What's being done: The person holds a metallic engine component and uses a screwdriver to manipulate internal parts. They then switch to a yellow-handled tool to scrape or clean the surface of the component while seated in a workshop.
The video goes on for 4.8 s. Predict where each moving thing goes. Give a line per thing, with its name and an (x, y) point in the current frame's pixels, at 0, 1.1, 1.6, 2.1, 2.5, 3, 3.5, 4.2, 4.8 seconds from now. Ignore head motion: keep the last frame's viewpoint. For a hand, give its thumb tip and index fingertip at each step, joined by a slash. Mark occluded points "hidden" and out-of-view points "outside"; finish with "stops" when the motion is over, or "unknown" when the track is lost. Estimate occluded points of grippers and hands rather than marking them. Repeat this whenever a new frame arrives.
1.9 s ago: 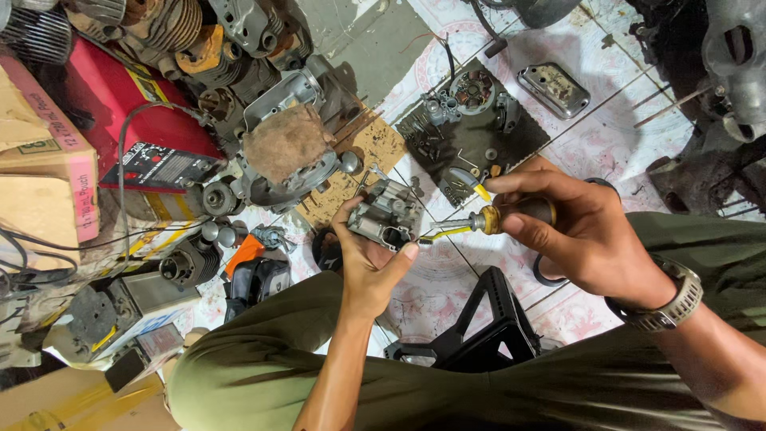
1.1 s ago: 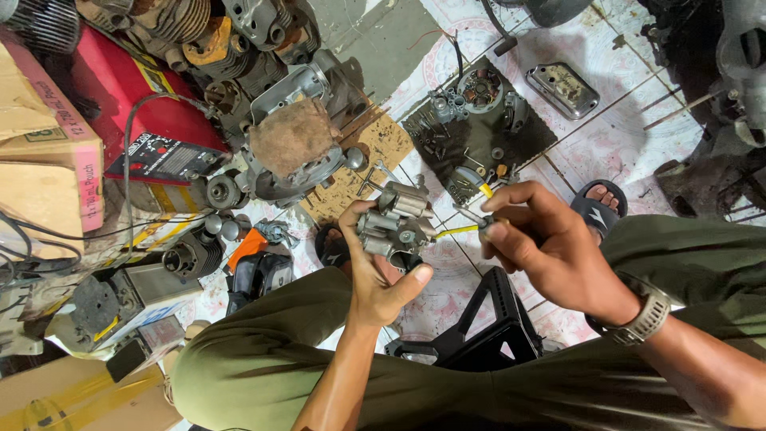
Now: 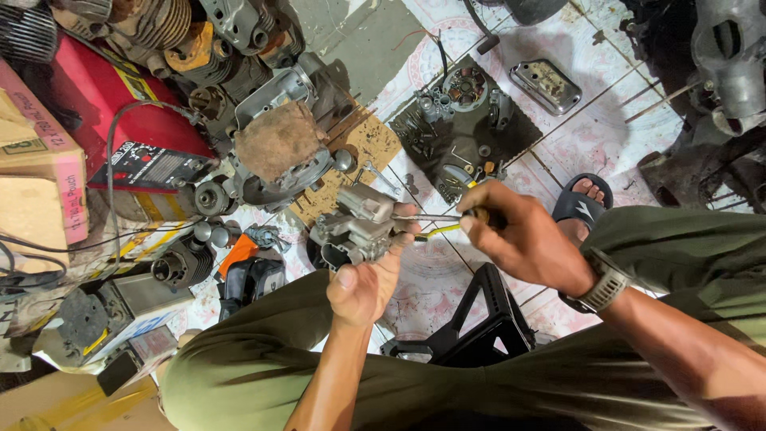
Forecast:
grey metal carburetor body: (357, 225) (396, 226) (370, 224) (369, 227) (378, 233) (393, 241) (391, 240) (395, 227) (387, 222)
yellow and black handled screwdriver: (469, 218) (477, 211) (469, 221) (479, 222) (482, 222) (483, 228) (477, 238) (493, 207) (496, 239)
left hand: (349, 275)/(375, 212) (380, 254)/(415, 221) (358, 253)/(388, 209) (370, 263)/(369, 207) (396, 273)/(374, 211) (420, 289)/(381, 214) (412, 280)/(380, 215) (426, 266)/(369, 206) (422, 253)/(357, 203)
right hand: (468, 227)/(462, 210) (457, 223)/(466, 209) (450, 235)/(448, 206) (467, 229)/(475, 216) (473, 229)/(489, 226) (475, 244)/(482, 230) (468, 258)/(470, 240) (491, 223)/(474, 200) (486, 255)/(471, 227)

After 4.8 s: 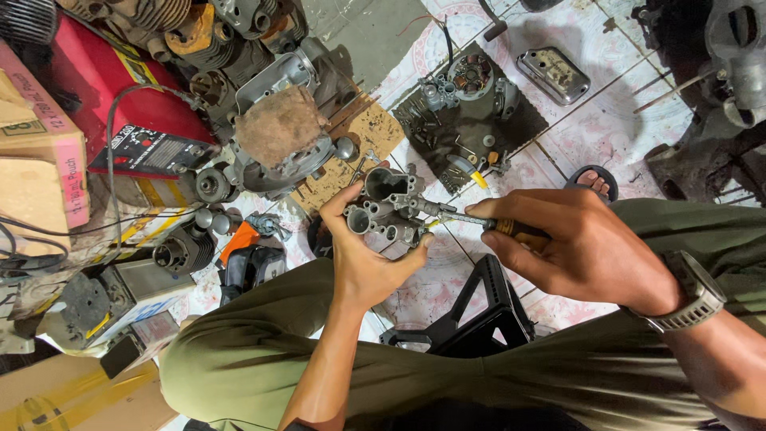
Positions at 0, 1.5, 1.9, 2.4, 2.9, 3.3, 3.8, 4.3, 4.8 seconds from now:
grey metal carburetor body: (389, 207) (381, 216) (394, 224) (418, 231) (400, 228) (396, 223) (381, 216) stops
yellow and black handled screwdriver: (499, 225) (466, 229) (475, 222) (476, 236) (481, 236) (477, 227) (475, 229) stops
left hand: (424, 240)/(359, 187) (383, 211)/(367, 182) (401, 220)/(386, 193) (448, 239)/(452, 230) (425, 234)/(429, 234) (402, 218)/(412, 210) (353, 203)/(362, 192) (356, 203)/(353, 178) (358, 205)/(357, 185)
right hand: (489, 241)/(474, 213) (456, 247)/(461, 216) (461, 237)/(462, 213) (459, 252)/(470, 229) (474, 252)/(476, 230) (466, 238)/(452, 223) (462, 248)/(469, 223) (459, 247)/(465, 222) (463, 249)/(460, 223)

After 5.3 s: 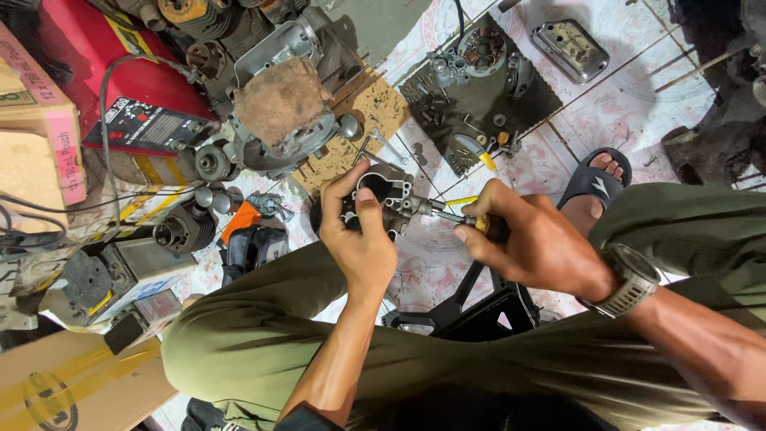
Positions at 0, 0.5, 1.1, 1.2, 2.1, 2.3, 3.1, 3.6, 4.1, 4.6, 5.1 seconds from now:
grey metal carburetor body: (384, 200) (385, 198) (431, 200) (433, 201) (445, 209) stops
yellow and black handled screwdriver: (480, 221) (476, 207) (523, 183) (522, 186) (517, 191) (519, 193) (516, 192) (516, 201) stops
left hand: (362, 190)/(365, 166) (360, 187)/(359, 164) (417, 195)/(413, 175) (420, 196)/(418, 185) (425, 199)/(441, 197) (424, 199)/(439, 197) (426, 198)/(439, 202) (425, 199)/(440, 195) stops
right hand: (463, 236)/(484, 224) (471, 226)/(466, 199) (517, 206)/(561, 157) (516, 207)/(552, 165) (532, 219)/(539, 157) (535, 222)/(533, 170) (539, 213)/(540, 165) (525, 246)/(517, 189) (523, 235)/(516, 192) (533, 231)/(533, 173) (538, 232)/(529, 170)

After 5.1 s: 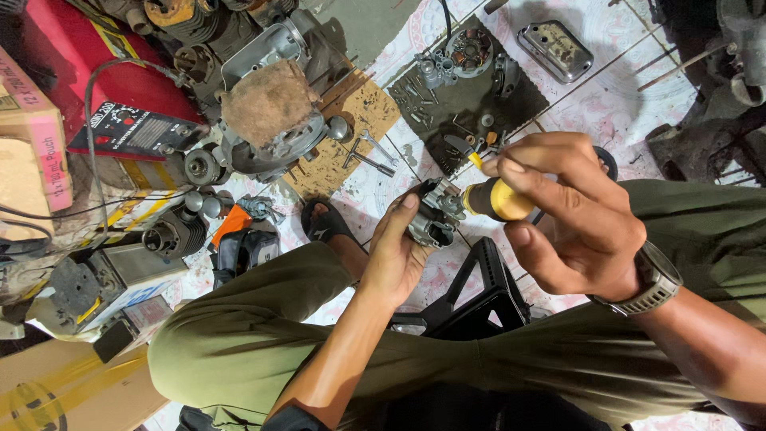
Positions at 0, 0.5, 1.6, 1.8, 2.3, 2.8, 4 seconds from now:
right hand: (517, 229)/(506, 168) (502, 240)/(505, 178) (503, 245)/(505, 180) (514, 226)/(509, 172) (502, 241)/(498, 197) (520, 231)/(508, 178) (501, 229)/(512, 162)

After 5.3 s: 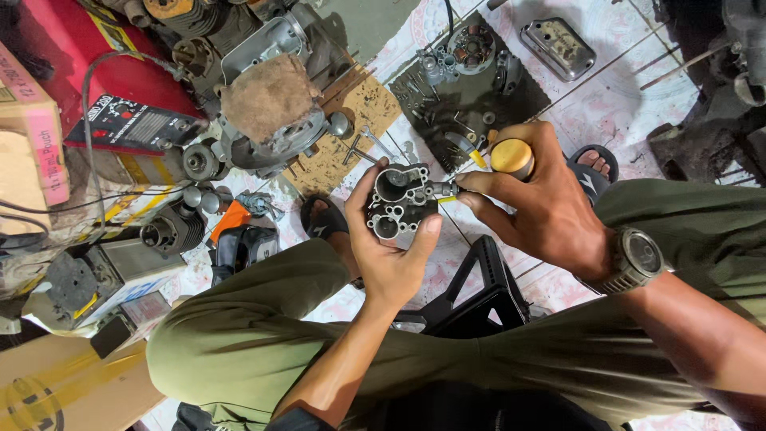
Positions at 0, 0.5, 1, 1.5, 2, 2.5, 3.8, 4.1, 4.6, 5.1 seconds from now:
grey metal carburetor body: (403, 200) (403, 202) (404, 202) (408, 205) (408, 203) (406, 201) (439, 207) (440, 208) (439, 208) (418, 202)
yellow and black handled screwdriver: (506, 159) (510, 168) (510, 161) (505, 163) (509, 159) (512, 154) (534, 176) (535, 176) (526, 184) (517, 179)
left hand: (434, 220)/(375, 172) (436, 225)/(373, 174) (435, 224)/(378, 172) (440, 227)/(380, 174) (439, 225)/(380, 173) (435, 221)/(379, 173) (413, 201)/(434, 194) (414, 201)/(436, 196) (413, 201)/(431, 200) (410, 208)/(394, 183)
right hand: (463, 199)/(465, 178) (469, 197)/(469, 184) (471, 196)/(472, 186) (462, 208)/(460, 182) (467, 212)/(468, 183) (467, 205)/(473, 185) (520, 198)/(592, 160) (519, 198)/(591, 164) (521, 203)/(541, 157) (528, 202)/(539, 152)

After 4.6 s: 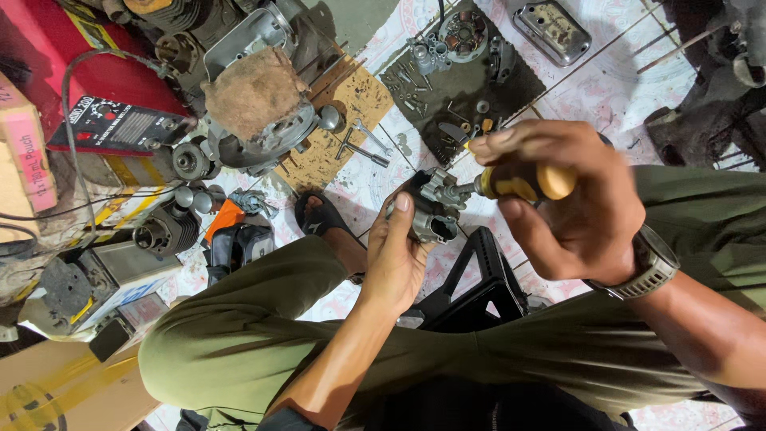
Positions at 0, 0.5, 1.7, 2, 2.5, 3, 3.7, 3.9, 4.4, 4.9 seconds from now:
grey metal carburetor body: (431, 205) (410, 199) (428, 203) (427, 202) (412, 199) stops
yellow and black handled screwdriver: (517, 181) (509, 175) (507, 180) (508, 167) (508, 154) (509, 150) (510, 153) (510, 154) (508, 159) (507, 160)
left hand: (404, 198)/(423, 196) (401, 206)/(385, 179) (403, 201)/(415, 196) (399, 198)/(414, 195) (405, 208)/(389, 179) (417, 212)/(383, 177) stops
right hand: (513, 201)/(533, 153) (521, 199)/(531, 147) (525, 209)/(518, 147) (552, 193)/(534, 158) (463, 203)/(461, 179) (465, 198)/(464, 185) (464, 194)/(472, 187) (464, 192)/(468, 177) (462, 199)/(468, 181) (466, 194)/(471, 182)

